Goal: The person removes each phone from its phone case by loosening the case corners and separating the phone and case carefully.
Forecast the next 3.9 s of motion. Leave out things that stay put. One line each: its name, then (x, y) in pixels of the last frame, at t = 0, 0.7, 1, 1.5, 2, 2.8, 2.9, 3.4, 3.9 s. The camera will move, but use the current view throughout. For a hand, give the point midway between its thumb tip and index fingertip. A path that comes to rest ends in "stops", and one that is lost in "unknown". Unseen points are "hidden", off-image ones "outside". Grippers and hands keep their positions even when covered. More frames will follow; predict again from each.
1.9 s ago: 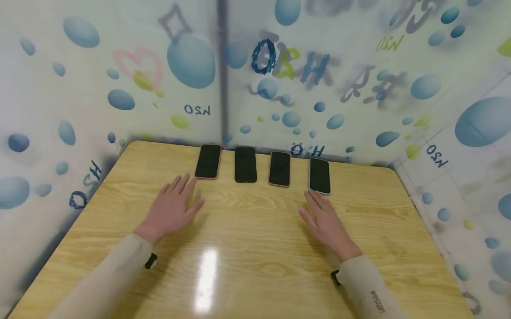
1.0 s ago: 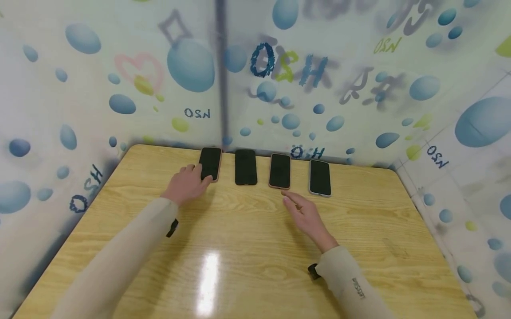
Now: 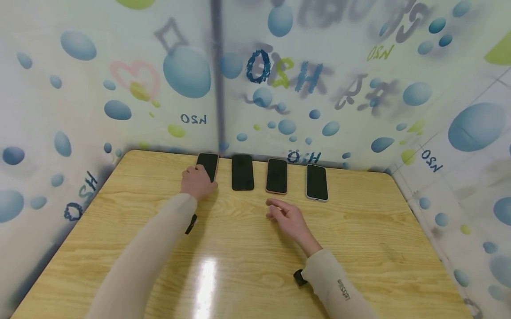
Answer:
white-edged smartphone: (207, 167) (205, 181) (208, 187) (226, 197) (239, 200) (251, 206) stops
pink phone case: (207, 168) (205, 182) (208, 188) (225, 198) (239, 201) (251, 206) stops
left hand: (201, 176) (196, 189) (199, 195) (213, 207) (225, 210) (239, 214) stops
right hand: (264, 205) (264, 206) (263, 207) (262, 201) (260, 188) (262, 190) stops

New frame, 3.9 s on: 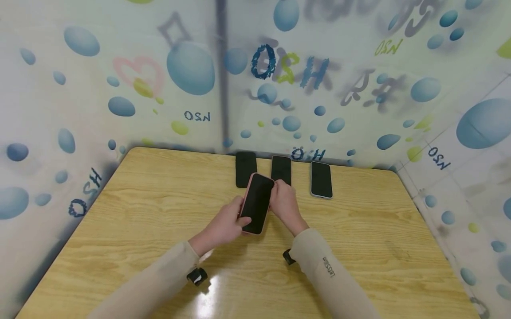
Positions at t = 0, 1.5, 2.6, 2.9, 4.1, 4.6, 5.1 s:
white-edged smartphone: (257, 204) (250, 201) (245, 190) stops
pink phone case: (257, 204) (250, 201) (245, 191) stops
left hand: (247, 213) (236, 210) (232, 199) stops
right hand: (269, 186) (263, 185) (245, 211) (243, 215) (245, 212) stops

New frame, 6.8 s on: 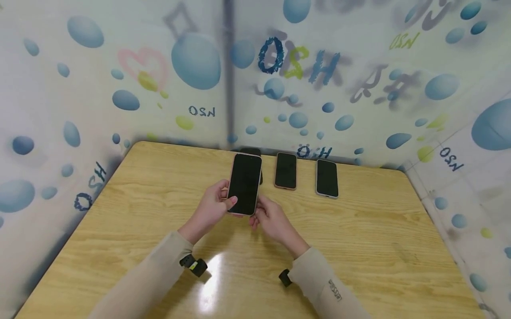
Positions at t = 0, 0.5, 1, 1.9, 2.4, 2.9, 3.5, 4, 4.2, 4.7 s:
white-edged smartphone: (244, 184) (242, 186) (243, 187) (243, 189) (244, 189) (245, 190) (248, 191) (250, 192) (250, 193) (252, 197)
pink phone case: (244, 185) (241, 187) (243, 188) (242, 190) (242, 191) (238, 192) (230, 192) (223, 189) (219, 187) (213, 181)
left hand: (233, 195) (231, 197) (231, 198) (231, 200) (233, 199) (230, 199) (221, 200) (210, 195) (205, 193) (196, 186)
right hand: (247, 204) (248, 207) (246, 214) (245, 213) (246, 213) (249, 211) (253, 207) (255, 208) (255, 209) (256, 213)

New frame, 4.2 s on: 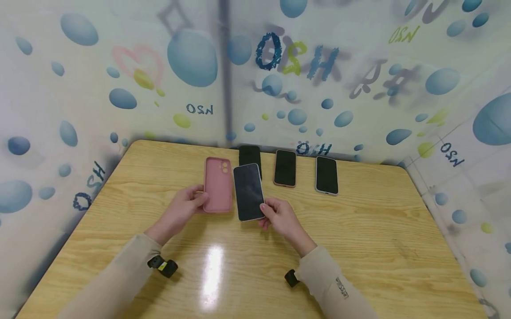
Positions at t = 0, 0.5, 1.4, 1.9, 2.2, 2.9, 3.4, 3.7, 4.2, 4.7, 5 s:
white-edged smartphone: (249, 191) (250, 195) (244, 200) (239, 203) (234, 207) (228, 212) stops
pink phone case: (218, 185) (211, 180) (209, 170) (208, 168) stops
left hand: (203, 191) (195, 185) (194, 176) (194, 173) (194, 172) stops
right hand: (254, 207) (255, 211) (248, 217) (241, 220) (237, 225) (230, 231) (231, 235) (232, 235) (242, 229) (255, 218) (258, 215)

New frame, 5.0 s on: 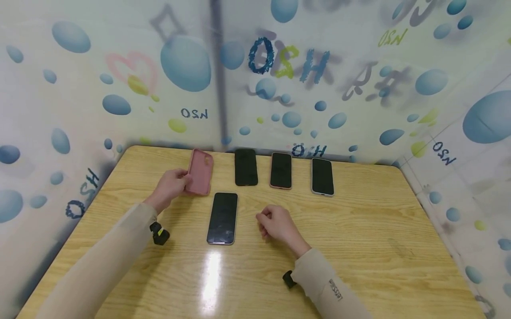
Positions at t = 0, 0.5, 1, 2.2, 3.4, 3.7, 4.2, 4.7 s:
left hand: (186, 175) (185, 175) (184, 173) (211, 167) (238, 171) (240, 175) (244, 181) (239, 179)
right hand: (254, 218) (254, 218) (255, 219) (262, 213) (274, 202) stops

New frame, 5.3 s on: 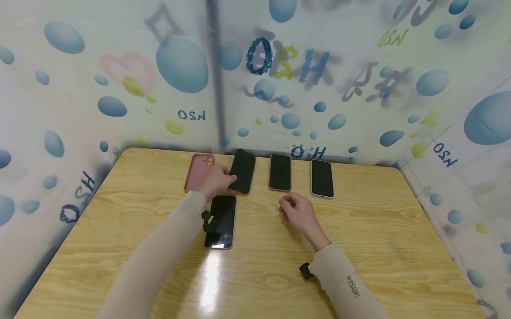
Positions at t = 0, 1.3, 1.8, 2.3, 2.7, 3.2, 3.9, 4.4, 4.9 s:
smartphone in black case: (242, 171) (253, 192) (257, 194) (260, 196) (260, 197) stops
left hand: (229, 179) (236, 205) (240, 208) (241, 211) stops
right hand: (276, 202) (268, 181) (268, 178) (272, 181) (272, 183) stops

